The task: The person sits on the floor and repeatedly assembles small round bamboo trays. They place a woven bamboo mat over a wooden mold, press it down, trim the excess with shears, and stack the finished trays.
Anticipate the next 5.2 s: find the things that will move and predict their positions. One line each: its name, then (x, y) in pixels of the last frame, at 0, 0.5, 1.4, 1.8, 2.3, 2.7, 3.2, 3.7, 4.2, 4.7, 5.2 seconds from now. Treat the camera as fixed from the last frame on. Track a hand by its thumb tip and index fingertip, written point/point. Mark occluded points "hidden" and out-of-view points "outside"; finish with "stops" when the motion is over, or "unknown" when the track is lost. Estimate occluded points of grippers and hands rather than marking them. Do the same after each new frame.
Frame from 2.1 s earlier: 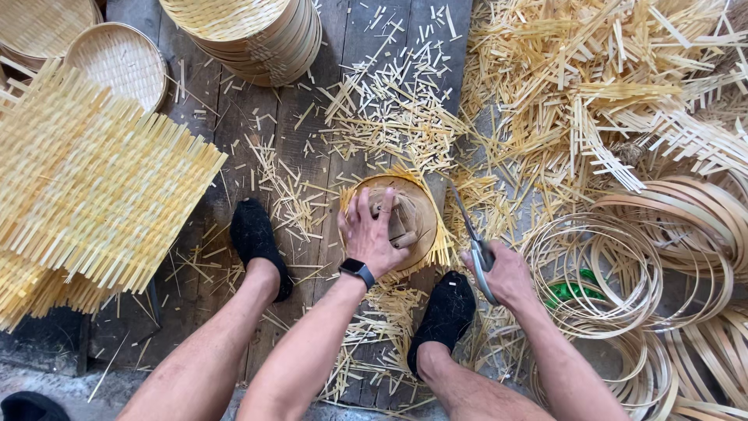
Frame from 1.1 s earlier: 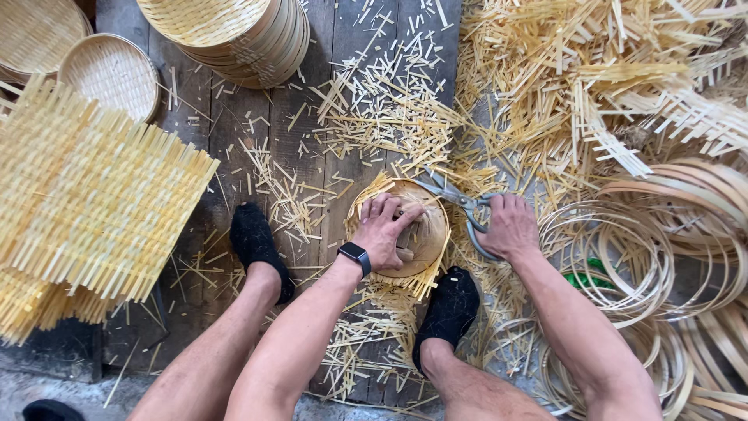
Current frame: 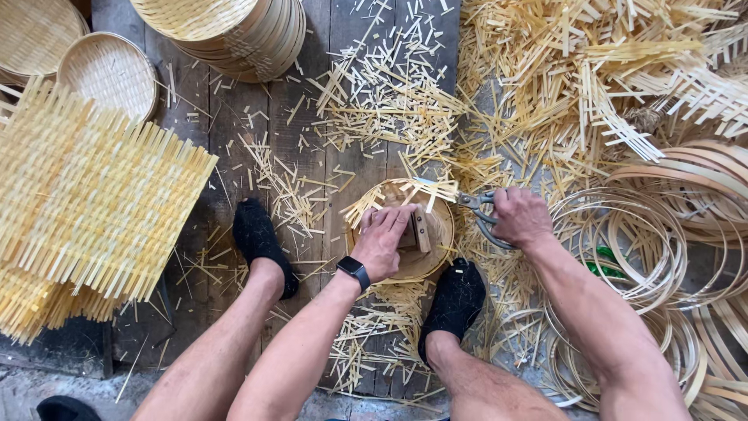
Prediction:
metal shears: (472, 203) (475, 197) (460, 200) (464, 201) (475, 203) (476, 198) (478, 197) (486, 185) (519, 173) stops
left hand: (394, 252)/(418, 205) (425, 244)/(367, 197) (403, 269)/(412, 200) (418, 260)/(393, 191) (437, 246)/(386, 185) (424, 262)/(424, 206) (410, 272)/(433, 226) (407, 268)/(429, 247) (421, 193)/(412, 188) (423, 189)/(415, 185) (361, 223)/(353, 221)
right hand: (496, 205)/(504, 203) (495, 204)/(507, 204) (490, 199)/(495, 197) (486, 200)/(498, 199) (489, 205)/(500, 201) (495, 203)/(509, 205) (503, 207)/(509, 205) (493, 203)/(508, 201) (454, 230)/(455, 230) (450, 222)/(455, 225) (442, 241)/(445, 243)

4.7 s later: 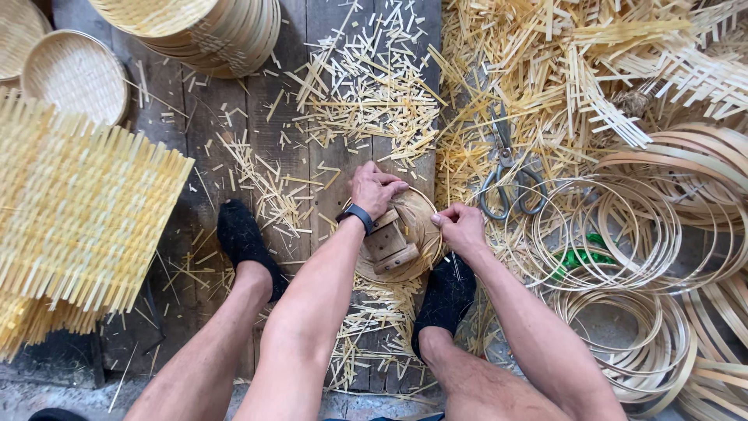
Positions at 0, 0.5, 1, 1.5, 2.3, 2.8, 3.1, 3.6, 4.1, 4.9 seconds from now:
round wooden mold: (393, 234) (384, 233) (378, 220) (375, 208) (444, 221) (479, 216) (485, 218) (489, 227) (407, 224) (368, 213)
round woven bamboo tray: (394, 234) (383, 235) (376, 221) (359, 205) (344, 208) (344, 205) (338, 99) outside (156, 5) (156, 5)
woven bamboo mat (tray base): (76, 203) (76, 203) (76, 203) (76, 203) (76, 203) (76, 203) (76, 203) (76, 203) (76, 203) (228, 164)
left hand: (405, 185)/(397, 181) (345, 222)/(338, 220) (358, 254)/(365, 250) (343, 240)/(337, 219) (297, 178)/(304, 212) (394, 236)/(389, 216) (324, 163)/(330, 151) (185, 51)/(198, 35) (362, 208)/(365, 202) (311, 248)/(305, 216)
right hand: (434, 216)/(440, 219) (426, 236)/(430, 239) (419, 240)/(418, 243) (418, 225)/(426, 205) (460, 239)/(441, 223) (503, 236)/(484, 217) (508, 238)/(492, 218) (515, 247)/(497, 234) (456, 222)/(427, 210) (466, 207)/(447, 199)

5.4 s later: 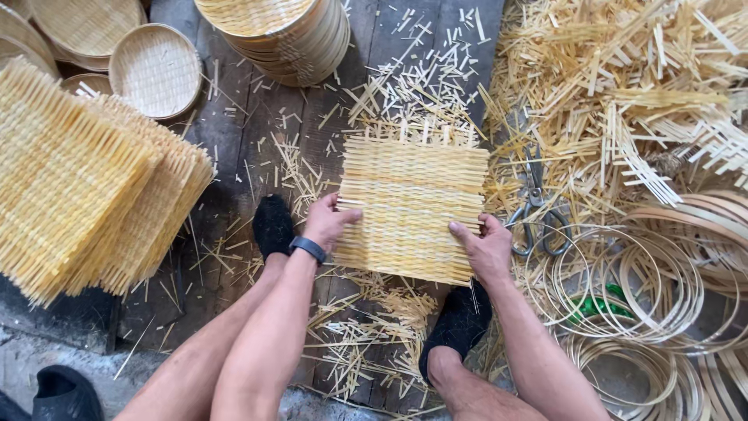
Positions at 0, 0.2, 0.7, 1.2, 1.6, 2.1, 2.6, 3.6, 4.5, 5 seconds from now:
woven bamboo mat (tray base): (411, 205) (417, 202) (420, 215) (420, 215) (420, 215) (420, 215) (420, 215) (420, 215) (421, 187) (417, 183)
thin bamboo rim hoop: hidden hidden (713, 289) (536, 234) (456, 215) (440, 257) (429, 215) (422, 213) (427, 199) (419, 194)
left hand: (362, 212)/(346, 195) (364, 213)/(358, 199) (338, 183)/(306, 165) (416, 213)/(448, 240) (492, 294)/(484, 277) (370, 202)/(377, 221) (376, 200)/(375, 190) (373, 207)/(366, 201) (422, 150)/(423, 138) (419, 139)/(418, 140)
right hand: (452, 227)/(464, 219) (478, 227)/(499, 216) (696, 279)/(695, 279) (636, 241)/(636, 234) (552, 204)/(508, 224) (520, 202)/(524, 243) (489, 215)/(492, 207) (476, 208)/(482, 202) (394, 257)/(396, 210) (424, 165)/(423, 147)

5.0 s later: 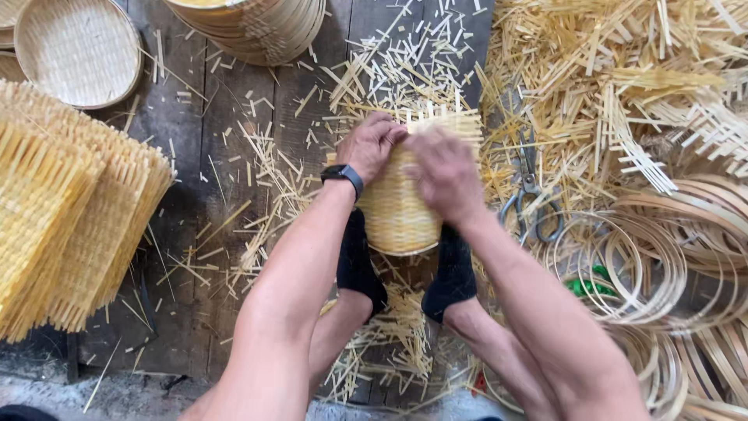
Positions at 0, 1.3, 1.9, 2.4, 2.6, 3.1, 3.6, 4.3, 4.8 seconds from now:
metal shears: (529, 191) (529, 191) (529, 191) (529, 191) (529, 191) (529, 191) (529, 191) (529, 191) (542, 228)
round wooden mold: hidden hidden (407, 245) (386, 251) (391, 242) (401, 224) (405, 218) (410, 222) (441, 226)
woven bamboo mat (tray base): (403, 187) (419, 202) (422, 278) (406, 280) (411, 269) (424, 241) (434, 237) (442, 242) (488, 244)
single bamboo hoop: hidden hidden (606, 331) outside outside outside outside outside hidden
bunch of thin bamboo hoops: (610, 269) (610, 269) (610, 269) (610, 269) (610, 269) (610, 269) (631, 354) outside (738, 381)
left hand: (403, 134)/(401, 134) (401, 120)/(384, 148) (379, 290)/(395, 277) (397, 271)/(358, 212) (413, 272)/(369, 207) (418, 256)/(387, 192) (417, 246)/(393, 184) (423, 252)/(395, 186) (447, 270)/(424, 198)
right hand: (409, 165)/(408, 144) (460, 147)/(465, 170) (549, 338)/(562, 323) outside outside (515, 273)/(530, 262) (587, 400)/(579, 384) outside (509, 254)/(542, 241)

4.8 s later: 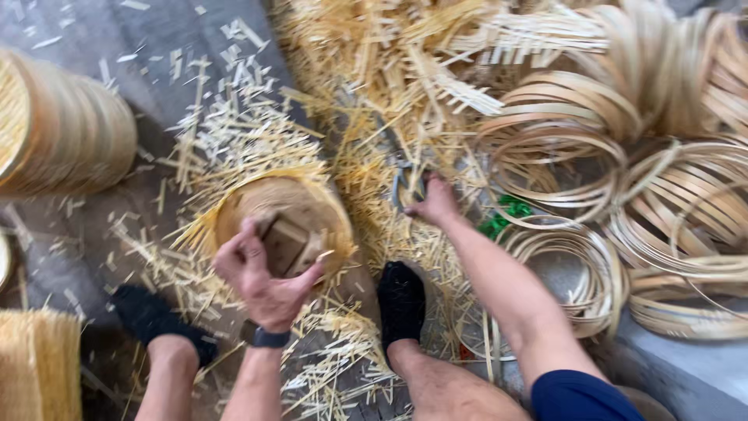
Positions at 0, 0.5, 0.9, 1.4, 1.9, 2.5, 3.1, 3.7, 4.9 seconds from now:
metal shears: (408, 173) (397, 213) (340, 202) (356, 195) (349, 201) stops
round wooden mold: (282, 234) (270, 238) (281, 243) (289, 250) (274, 252) (297, 249) (290, 245) (318, 241) (306, 242)
woven bamboo mat (tray base): (279, 232) (270, 240) (281, 245) (289, 252) (273, 256) (296, 251) (289, 248) (317, 242) (305, 243)
left hand: (320, 262)/(245, 224) (308, 240)/(223, 228) (303, 272)/(269, 216) (290, 285)/(299, 224) (310, 262)/(236, 240) (309, 280)/(283, 217) (324, 254)/(258, 230) (322, 276)/(302, 217) (320, 275)/(291, 214)
right hand: (406, 209)/(425, 181) (396, 231)/(407, 213) (360, 203)/(372, 188) (376, 192)/(385, 182) (363, 202)/(383, 186) (377, 195)/(381, 184) (367, 198)/(372, 183) (381, 203)/(381, 194) (373, 206)/(379, 188)

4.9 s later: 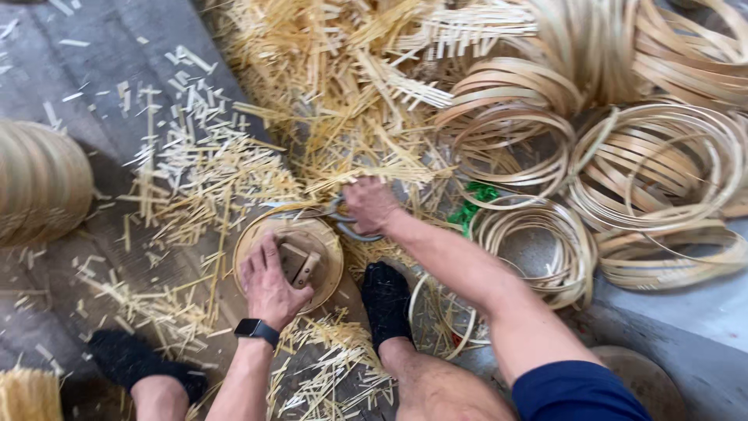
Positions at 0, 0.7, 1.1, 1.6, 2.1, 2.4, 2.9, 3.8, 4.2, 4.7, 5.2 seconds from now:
metal shears: (331, 209) (358, 160) stops
round wooden mold: (289, 258) (280, 271) (290, 267) (294, 264) (288, 266) (283, 263) (282, 256) (286, 250) (342, 222) (324, 231) (291, 261)
woven bamboo mat (tray base): (289, 260) (280, 272) (290, 267) (294, 264) (288, 266) (285, 263) (282, 257) (245, 251) (234, 276) (161, 208) outside
left hand: (308, 290)/(269, 232) (295, 263)/(262, 225) (276, 222)/(270, 221) (278, 216)/(269, 213) (242, 283)/(237, 282) (237, 285)/(237, 283) (272, 297)/(282, 293) (191, 275)/(218, 261) (195, 271)/(175, 271) (200, 272)/(206, 256) outside
right hand: (354, 212)/(358, 194) (368, 184)/(388, 164) (323, 233)/(329, 231) (326, 229)/(331, 227) (331, 254)/(331, 256) (327, 249)/(322, 250) (327, 257)/(326, 256) (311, 271)/(308, 222) (375, 232)/(354, 202) (358, 235)/(334, 223) (346, 225)/(325, 231)

